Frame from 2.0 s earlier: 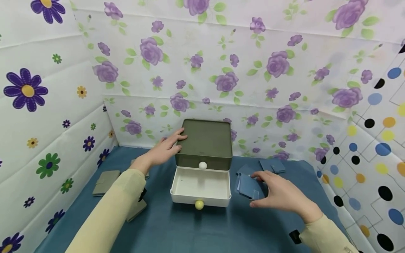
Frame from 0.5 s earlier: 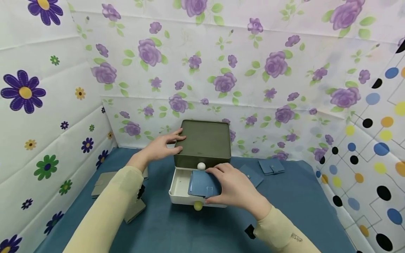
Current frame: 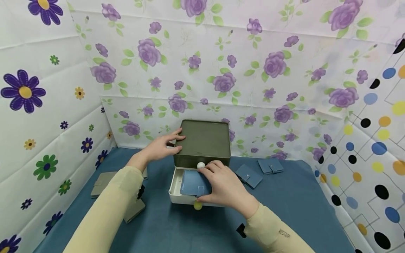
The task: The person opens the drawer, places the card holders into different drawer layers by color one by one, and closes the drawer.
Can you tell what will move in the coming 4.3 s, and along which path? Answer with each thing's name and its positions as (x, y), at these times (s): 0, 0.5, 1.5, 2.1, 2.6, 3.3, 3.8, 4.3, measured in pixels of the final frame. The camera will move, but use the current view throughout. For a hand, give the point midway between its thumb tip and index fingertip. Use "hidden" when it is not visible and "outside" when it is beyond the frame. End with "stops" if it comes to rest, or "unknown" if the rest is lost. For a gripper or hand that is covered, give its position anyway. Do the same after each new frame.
blue card holder: (196, 183) (188, 184) (184, 183) (184, 183) (183, 183) (191, 188) stops
right hand: (195, 183) (189, 185) (185, 184) (184, 184) (185, 185) (185, 190) (217, 188) (245, 174)

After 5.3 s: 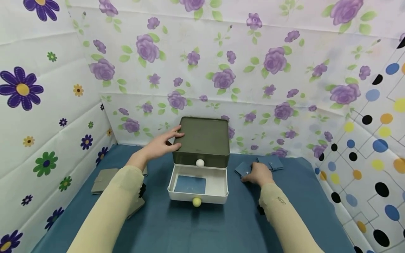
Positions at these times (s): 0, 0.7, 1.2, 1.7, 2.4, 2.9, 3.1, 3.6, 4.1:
blue card holder: (246, 171) (245, 172) (246, 175) (246, 175) (248, 179) (252, 181) (253, 181) (254, 178) (246, 174)
right hand: (243, 172) (244, 175) (245, 177) (246, 177) (249, 180) (253, 182) (254, 182) (253, 178) (244, 175)

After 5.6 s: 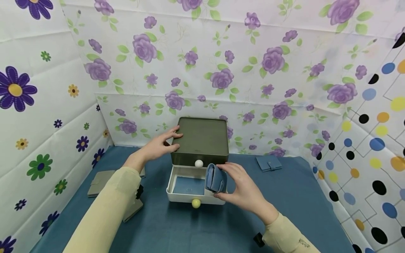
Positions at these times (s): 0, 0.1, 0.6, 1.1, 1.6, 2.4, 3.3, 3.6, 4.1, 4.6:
blue card holder: (216, 179) (215, 179) (214, 180) (211, 182) (211, 182) (210, 183) (208, 186) stops

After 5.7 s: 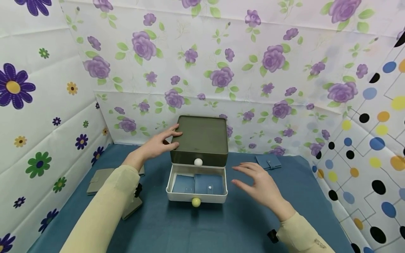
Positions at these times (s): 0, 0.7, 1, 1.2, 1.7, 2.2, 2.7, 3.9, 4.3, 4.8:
blue card holder: (268, 162) (268, 162) (268, 162) (264, 161) (262, 162) (263, 163) (265, 170) stops
right hand: (230, 174) (264, 166) (267, 162) (266, 160) (263, 158) (265, 161) (265, 170) stops

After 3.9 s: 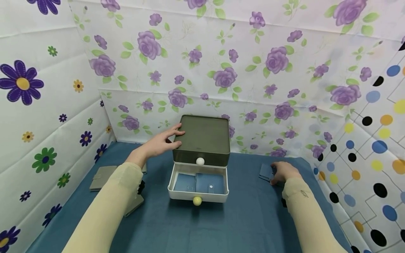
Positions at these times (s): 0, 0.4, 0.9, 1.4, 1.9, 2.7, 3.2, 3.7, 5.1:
blue card holder: (267, 173) (267, 173) (267, 173) (268, 174) (269, 175) (272, 176) (270, 175) (268, 173) (236, 174)
right hand: (267, 173) (267, 173) (267, 173) (267, 173) (269, 175) (271, 176) (269, 176) (264, 172) (232, 173)

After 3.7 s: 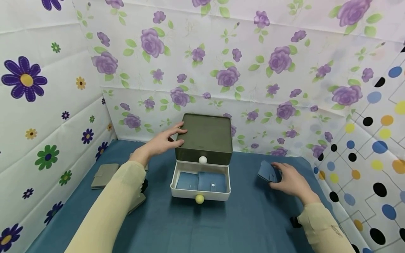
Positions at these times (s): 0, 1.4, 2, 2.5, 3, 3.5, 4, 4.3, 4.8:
blue card holder: (269, 172) (239, 173) (228, 176) (215, 179) (205, 180) (198, 180) (192, 179) stops
right hand: (265, 171) (235, 172) (225, 176) (213, 179) (205, 181) (199, 182) (195, 182) stops

